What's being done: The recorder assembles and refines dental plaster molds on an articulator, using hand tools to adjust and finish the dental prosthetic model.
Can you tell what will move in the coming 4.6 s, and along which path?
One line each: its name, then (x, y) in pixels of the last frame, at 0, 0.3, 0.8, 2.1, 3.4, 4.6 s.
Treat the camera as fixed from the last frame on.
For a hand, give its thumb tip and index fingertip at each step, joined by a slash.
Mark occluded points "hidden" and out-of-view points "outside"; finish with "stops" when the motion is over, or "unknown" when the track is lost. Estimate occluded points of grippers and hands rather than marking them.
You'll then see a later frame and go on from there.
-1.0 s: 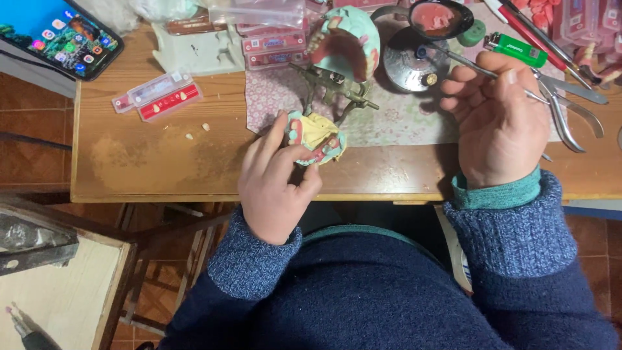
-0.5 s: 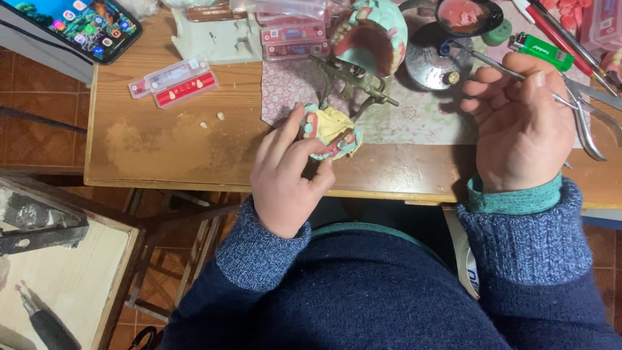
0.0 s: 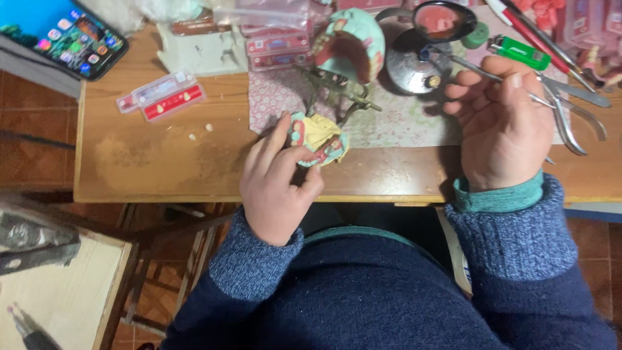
metal wax spatula: (494, 77) (527, 74) (523, 45) (369, 193) (382, 182) (366, 198)
right hand: (524, 78)/(492, 78) (552, 67)/(515, 75) (551, 38)/(519, 49) (369, 199)/(360, 186) (389, 181)/(378, 172) (365, 202)/(356, 189)

